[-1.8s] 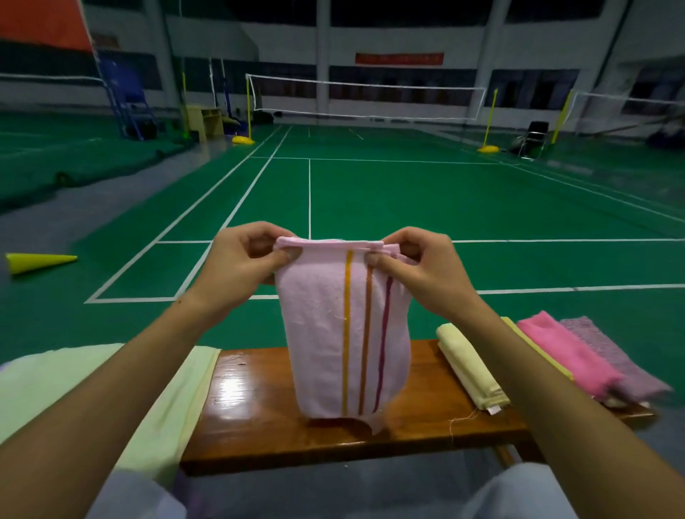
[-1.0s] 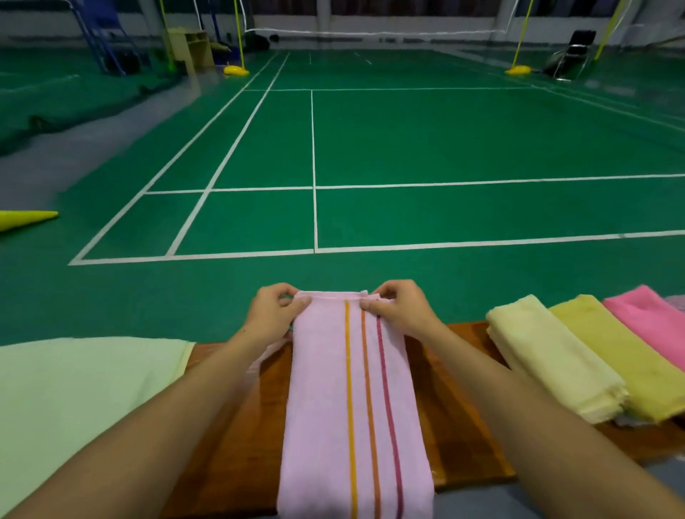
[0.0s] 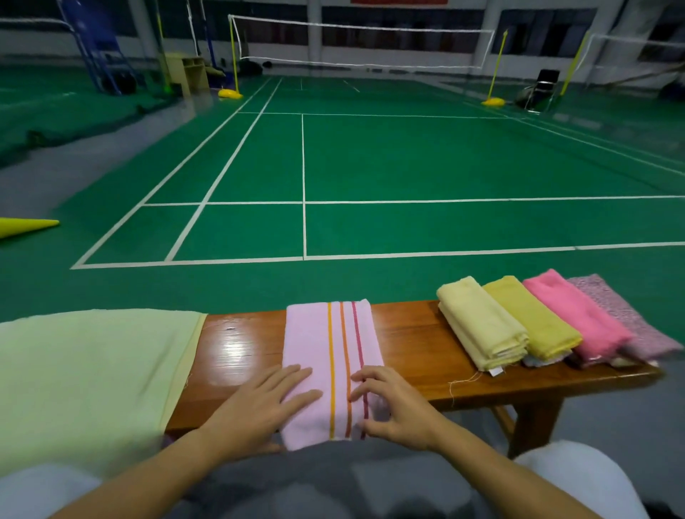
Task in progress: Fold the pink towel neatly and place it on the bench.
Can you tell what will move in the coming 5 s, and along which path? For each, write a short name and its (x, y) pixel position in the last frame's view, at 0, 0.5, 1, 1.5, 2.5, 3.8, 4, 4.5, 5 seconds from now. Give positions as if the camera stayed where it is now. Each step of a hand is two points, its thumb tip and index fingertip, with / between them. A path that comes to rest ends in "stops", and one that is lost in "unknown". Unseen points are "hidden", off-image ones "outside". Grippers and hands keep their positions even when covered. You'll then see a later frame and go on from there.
light pink striped towel: (332, 372) (333, 361) (330, 333) (336, 361) (331, 342) (331, 328) (322, 338) (332, 335) (382, 331)
left hand: (288, 462)/(315, 393) (315, 405)/(316, 398) (296, 342)/(295, 341) (293, 350)/(288, 353) (321, 394)/(321, 366) (313, 329)/(315, 322) (315, 338)/(310, 323) (319, 354)/(302, 336) (338, 325)/(331, 307)
right hand: (353, 421)/(348, 400) (341, 418)/(343, 397) (359, 380)/(357, 360) (372, 363)/(370, 374) (362, 360)/(358, 336) (352, 327)/(359, 306) (339, 351)/(341, 329) (336, 366)/(344, 323) (382, 349)/(382, 316)

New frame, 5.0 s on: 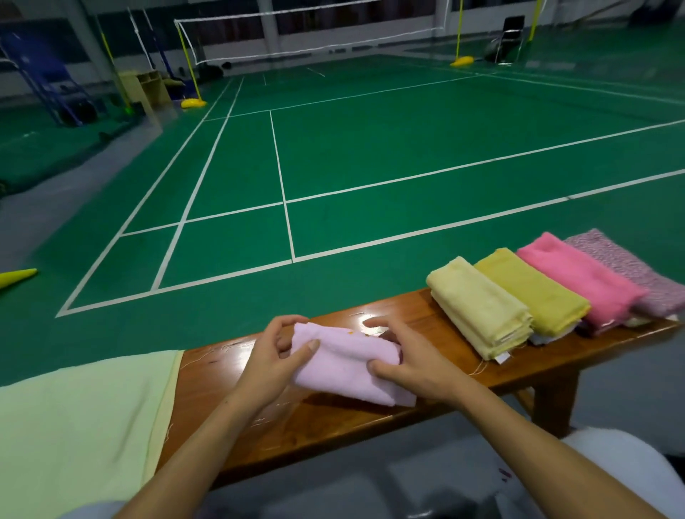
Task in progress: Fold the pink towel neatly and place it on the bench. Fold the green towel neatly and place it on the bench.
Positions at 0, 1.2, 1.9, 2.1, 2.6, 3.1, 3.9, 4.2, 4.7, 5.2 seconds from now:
light pink striped towel: (348, 366) (519, 270) (518, 281) stops
light green towel with white tag: (80, 433) (80, 433) (80, 433) (80, 433) outside outside (123, 443) (267, 416) (323, 388) (323, 395)
left hand: (317, 344)/(307, 325) (496, 272)/(494, 261) (225, 377)/(227, 384) (117, 418)/(122, 422) (9, 469)/(14, 475) outside (64, 431)/(46, 431) (217, 394)/(212, 381) (262, 377)/(243, 361) (248, 366)/(249, 344)
right hand: (370, 363)/(366, 324) (547, 281)/(546, 268) (296, 369)/(300, 354) (196, 414)/(204, 398) (121, 435)/(139, 435) (136, 416)/(133, 433) (231, 340)/(220, 330) (346, 316)/(338, 307) (391, 346)/(387, 339) (401, 335)/(397, 321)

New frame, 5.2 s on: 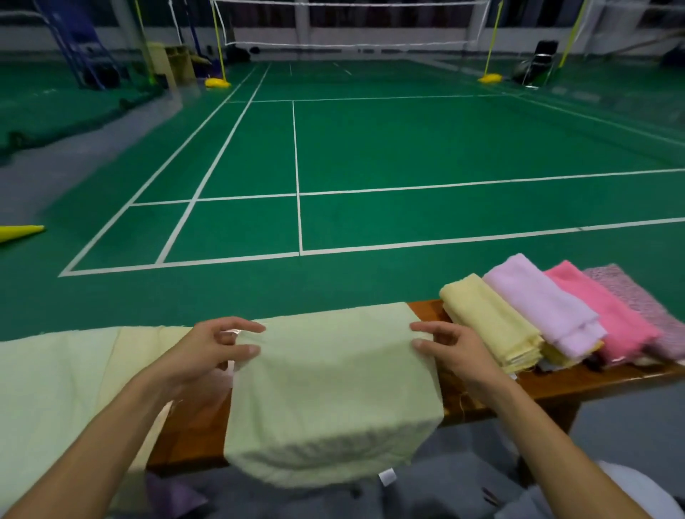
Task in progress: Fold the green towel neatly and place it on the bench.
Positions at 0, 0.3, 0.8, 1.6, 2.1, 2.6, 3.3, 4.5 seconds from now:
light green towel with white tag: (334, 391) (329, 398) (326, 352) (340, 368) (325, 372) (329, 382) (315, 388) (296, 393)
left hand: (261, 352)/(263, 331) (240, 342)/(240, 319) (202, 239)/(179, 231) (186, 220)/(167, 221) (245, 287)/(242, 290) (288, 331)/(290, 326) (352, 359)/(353, 356) (319, 363)/(305, 364)
right hand: (414, 342)/(411, 328) (429, 337)/(426, 314) (437, 231)/(445, 232) (461, 203)/(470, 225) (385, 286)/(389, 296) (401, 340)/(417, 328) (361, 375)/(368, 357) (344, 335)/(346, 332)

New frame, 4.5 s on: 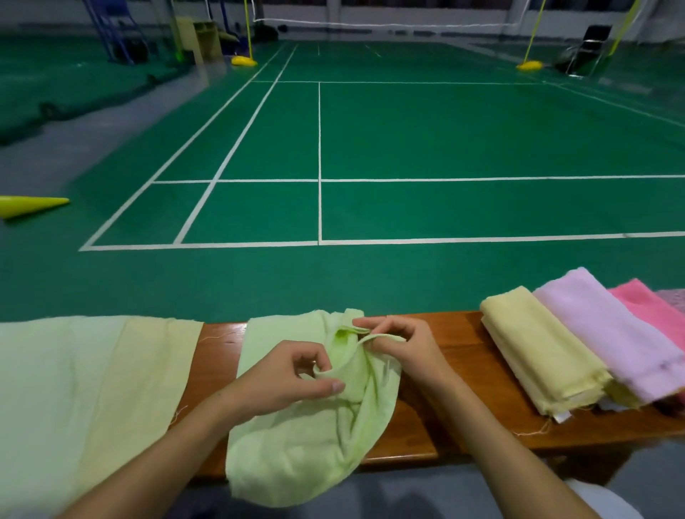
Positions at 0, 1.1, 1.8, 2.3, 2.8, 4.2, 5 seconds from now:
light green towel with white tag: (312, 412) (359, 339) (355, 397) (349, 404) (346, 408) (351, 372) (352, 378)
left hand: (343, 385)/(325, 383) (287, 200)/(265, 160) (302, 254)/(294, 238) (309, 305)/(314, 294) (308, 462)/(317, 438) (321, 356)/(323, 359) (305, 332)/(311, 343)
right hand: (371, 349)/(372, 346) (412, 203)/(428, 204) (387, 258)/(403, 274) (386, 291)/(388, 292) (395, 420)/(378, 412) (400, 410)/(389, 407) (397, 354)/(390, 346)

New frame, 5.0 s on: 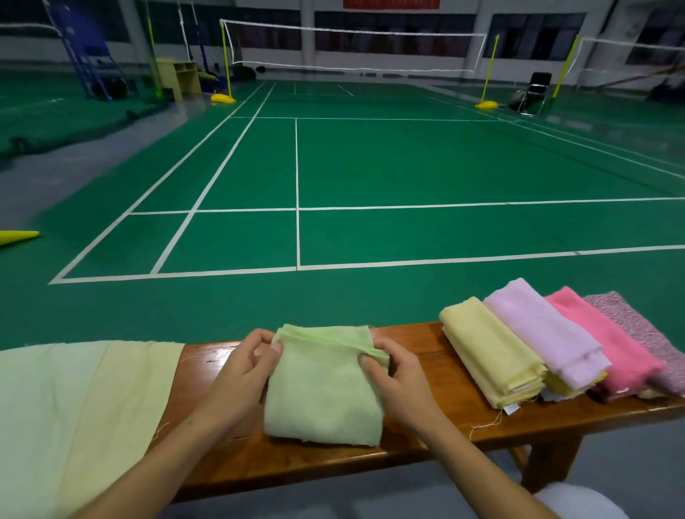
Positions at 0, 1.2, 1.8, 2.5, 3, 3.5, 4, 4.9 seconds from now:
light green towel with white tag: (325, 385) (314, 368) (324, 393) (314, 397) (316, 392) (321, 370) (383, 388) (602, 331)
left hand: (281, 340)/(286, 350) (293, 388)/(298, 380) (294, 366)/(300, 353) (296, 379)/(267, 382) (301, 376)/(280, 367) (300, 347)/(287, 338) (351, 355)/(348, 341) (584, 310)/(573, 300)
right hand: (364, 357)/(357, 350) (338, 405)/(332, 376) (345, 363)/(352, 337) (343, 392)/(345, 360) (322, 391)/(335, 344) (335, 375)/(342, 329) (408, 384)/(407, 363) (622, 340)/(628, 337)

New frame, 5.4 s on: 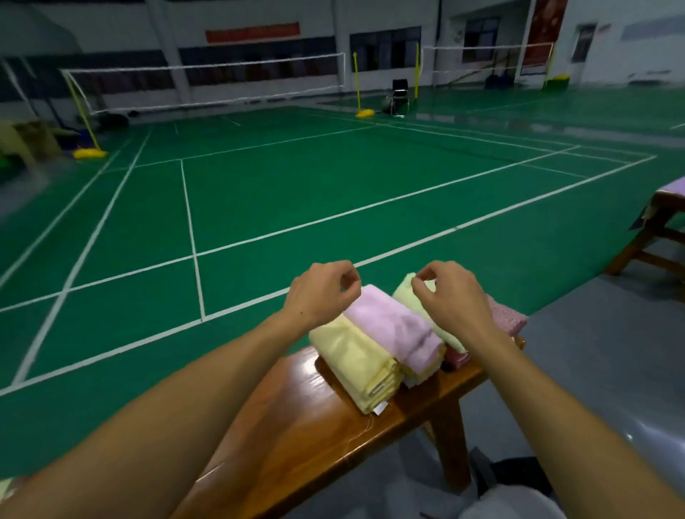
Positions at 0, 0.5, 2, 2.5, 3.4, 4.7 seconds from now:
pale green towel: outside outside outside (170, 492) outside outside
left hand: (355, 285)/(354, 285) outside/(0, 472) outside (139, 480)/(123, 446) (55, 467)/(54, 449) outside
right hand: (416, 279)/(419, 280) (114, 423)/(132, 420) (145, 404)/(145, 418) (282, 401)/(286, 382) (266, 397)/(269, 371) (230, 274)/(248, 272)

